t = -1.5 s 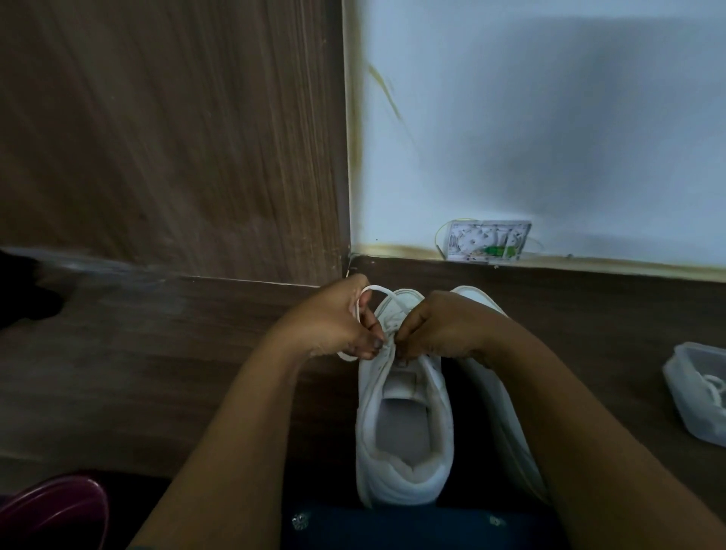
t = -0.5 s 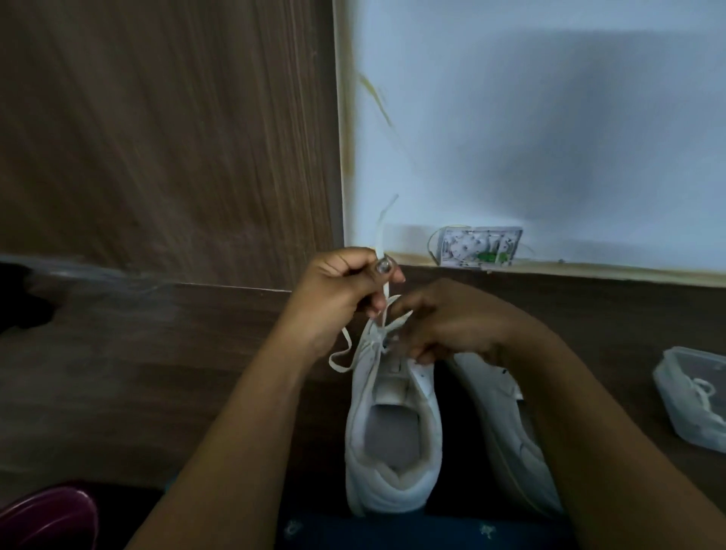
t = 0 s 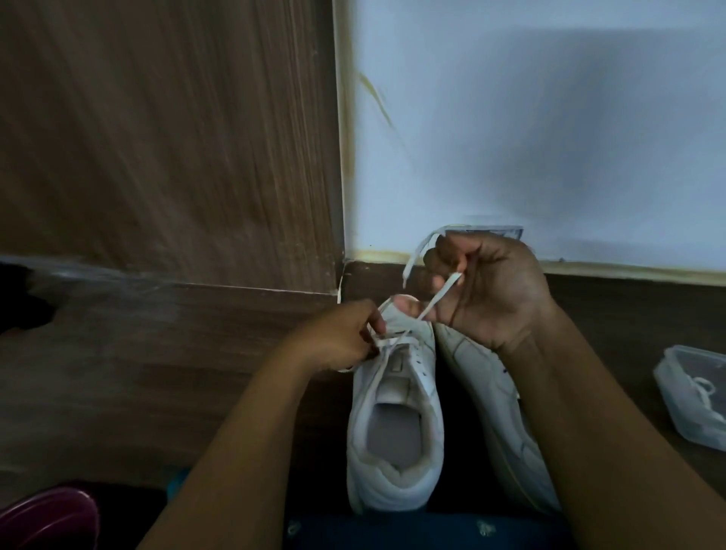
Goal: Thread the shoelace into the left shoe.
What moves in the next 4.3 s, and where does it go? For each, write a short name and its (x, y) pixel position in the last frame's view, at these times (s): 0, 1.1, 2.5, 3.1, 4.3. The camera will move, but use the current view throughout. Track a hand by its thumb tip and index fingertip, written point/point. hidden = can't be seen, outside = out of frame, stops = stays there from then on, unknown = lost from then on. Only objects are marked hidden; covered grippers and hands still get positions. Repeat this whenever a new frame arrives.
white shoelace: (408, 327) (402, 346) stops
left hand: (369, 348)/(385, 335) (366, 342)/(379, 340) (383, 336)/(387, 341) (389, 339)/(387, 339) (389, 332)/(386, 330)
right hand: (442, 240)/(463, 264) (400, 368)/(449, 388) (423, 339)/(419, 337) (414, 336)/(421, 334) (423, 312)/(419, 305)

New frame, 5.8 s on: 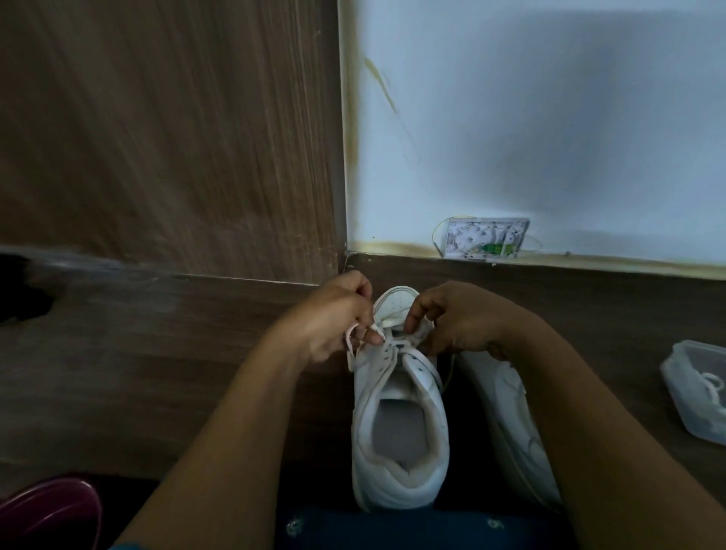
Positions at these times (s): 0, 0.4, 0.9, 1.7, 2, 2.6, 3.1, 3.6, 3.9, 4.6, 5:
left hand: (361, 326)/(370, 306) (387, 341)/(387, 341) (373, 352)/(386, 353) (385, 345)/(384, 347) (371, 336)/(371, 351) (368, 331)/(375, 345) (375, 342)/(378, 343) (370, 346)/(378, 344) (370, 344)/(378, 342) (369, 319)/(373, 323) (380, 332)/(379, 322)
right hand: (417, 355)/(403, 335) (414, 345)/(400, 332) (402, 320)/(400, 326) (398, 348)/(407, 346) (406, 334)/(387, 337) (411, 321)/(404, 315) (425, 332)/(418, 339) (426, 330)/(424, 335) (419, 335)/(427, 337) (422, 329)/(421, 337) (415, 338)/(417, 350)

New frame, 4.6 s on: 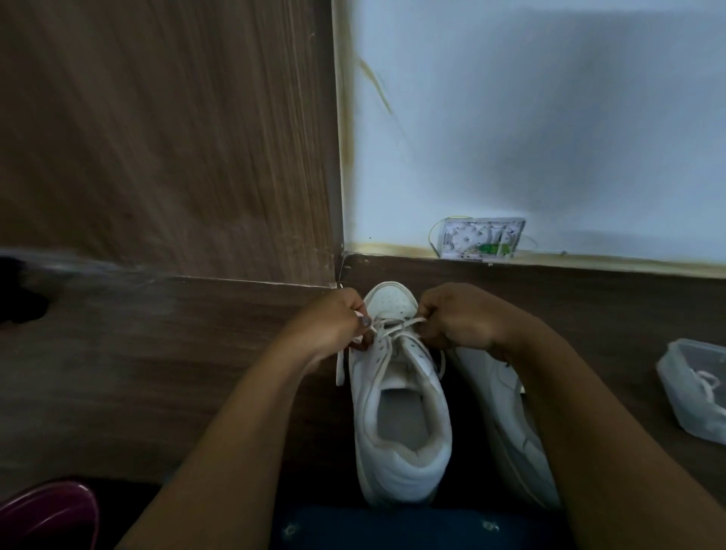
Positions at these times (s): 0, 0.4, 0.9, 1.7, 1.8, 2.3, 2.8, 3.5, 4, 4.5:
white shoelace: (396, 329) (397, 328) (398, 327) (401, 326) (401, 327) (400, 304) (394, 279) (393, 318) (399, 323) (416, 331)
left hand: (366, 320)/(370, 324) (377, 333)/(376, 323) (374, 330)/(387, 324) (367, 312)/(381, 326) (366, 310)/(378, 326) (402, 284)/(409, 286) (395, 266)/(401, 260) (398, 292)/(397, 306) (404, 325)/(403, 329) (410, 334)/(407, 345)
right hand: (419, 329)/(417, 337) (411, 338)/(414, 350) (416, 346)/(417, 324) (434, 290)/(435, 276) (434, 294)/(434, 281) (421, 278)/(427, 268) (432, 280)/(431, 288) (406, 311)/(414, 296) (422, 342)/(425, 345) (441, 350)/(427, 342)

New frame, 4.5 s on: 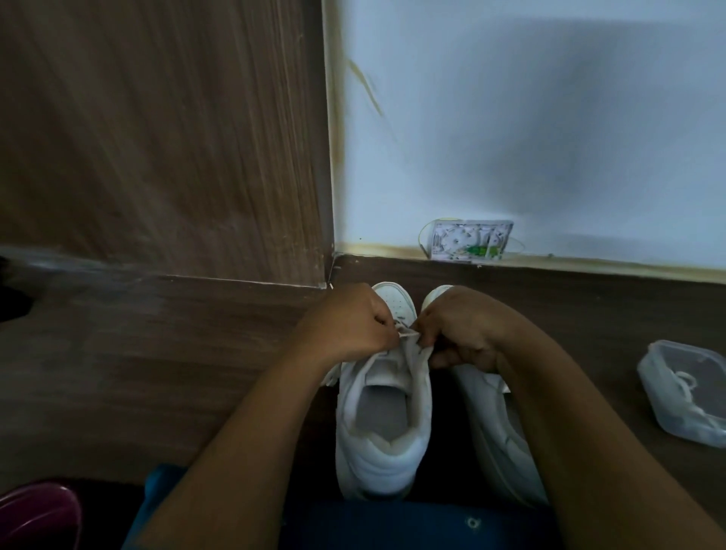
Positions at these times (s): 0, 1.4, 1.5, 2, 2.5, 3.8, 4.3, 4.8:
white shoelace: (403, 331) (402, 288) (388, 294) (399, 276) (368, 273) (379, 323) (368, 323) (368, 323)
left hand: (397, 334)/(393, 345) (413, 299)/(420, 310) (397, 263)/(408, 283) (397, 273)/(405, 293) (313, 223)/(310, 241) (342, 332)/(346, 333) (355, 341)/(356, 327) (358, 340)/(358, 322)
right hand: (428, 350)/(414, 342) (416, 254)/(413, 252) (408, 275)/(409, 264) (410, 270)/(407, 250) (391, 283)/(397, 299) (432, 288)/(417, 289) (386, 335)/(389, 335) (383, 348)/(374, 346)

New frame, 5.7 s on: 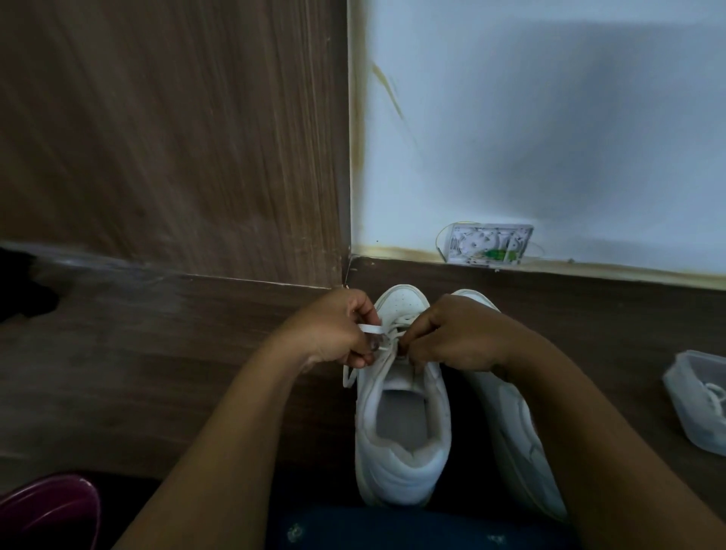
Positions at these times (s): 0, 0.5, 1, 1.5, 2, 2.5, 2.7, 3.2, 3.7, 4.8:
white shoelace: (387, 330) (388, 333) (411, 309) (416, 296) (394, 359) (391, 335) (392, 292) (408, 328) (437, 322) (428, 317)
left hand: (369, 351)/(378, 330) (384, 311)/(390, 315) (418, 343)/(416, 348) (395, 249)/(420, 262) (377, 332)/(374, 337) (376, 259)/(380, 251) (371, 232)/(393, 221) (375, 259)/(389, 265) (419, 318)/(415, 285) (424, 300)/(421, 322)
right hand: (407, 352)/(399, 355) (398, 352)/(401, 353) (455, 264)/(460, 273) (407, 330)/(399, 327) (438, 417)/(428, 423) (405, 315)/(415, 315) (370, 309)/(367, 305) (464, 241)/(461, 255) (440, 254)/(423, 271) (445, 293)/(436, 295)

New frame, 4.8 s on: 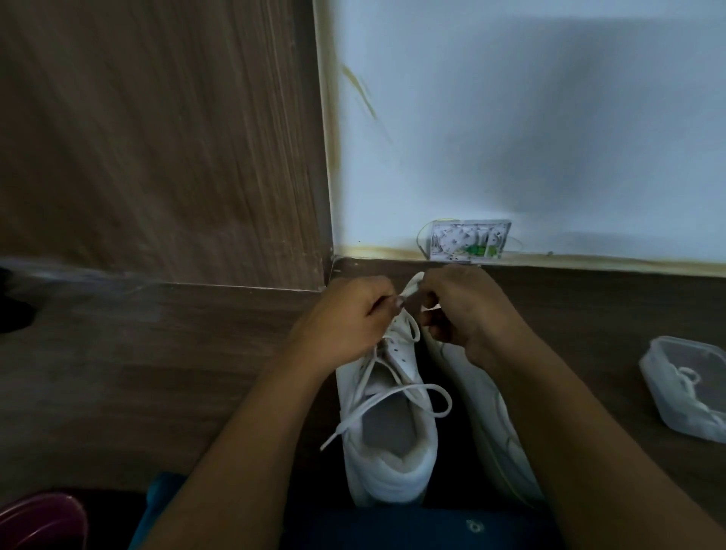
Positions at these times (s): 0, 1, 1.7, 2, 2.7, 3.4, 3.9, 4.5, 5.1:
white shoelace: (405, 315) (398, 332) (398, 336) (375, 334) (385, 304) (374, 342) (384, 334) (393, 331) (395, 339)
left hand: (400, 299)/(397, 320) (387, 362)/(389, 357) (393, 338)/(392, 327) (341, 245)/(337, 272) (406, 322)/(408, 339) (342, 249)/(337, 287) (390, 318)/(383, 328) (387, 336)/(390, 331) (387, 345)/(373, 357)
right hand: (421, 290)/(412, 293) (406, 350)/(402, 335) (400, 378)/(405, 329) (382, 349)/(380, 347) (382, 273)/(387, 279) (402, 327)/(390, 330) (402, 346)/(397, 318) (421, 323)/(402, 309) (403, 340)/(397, 338)

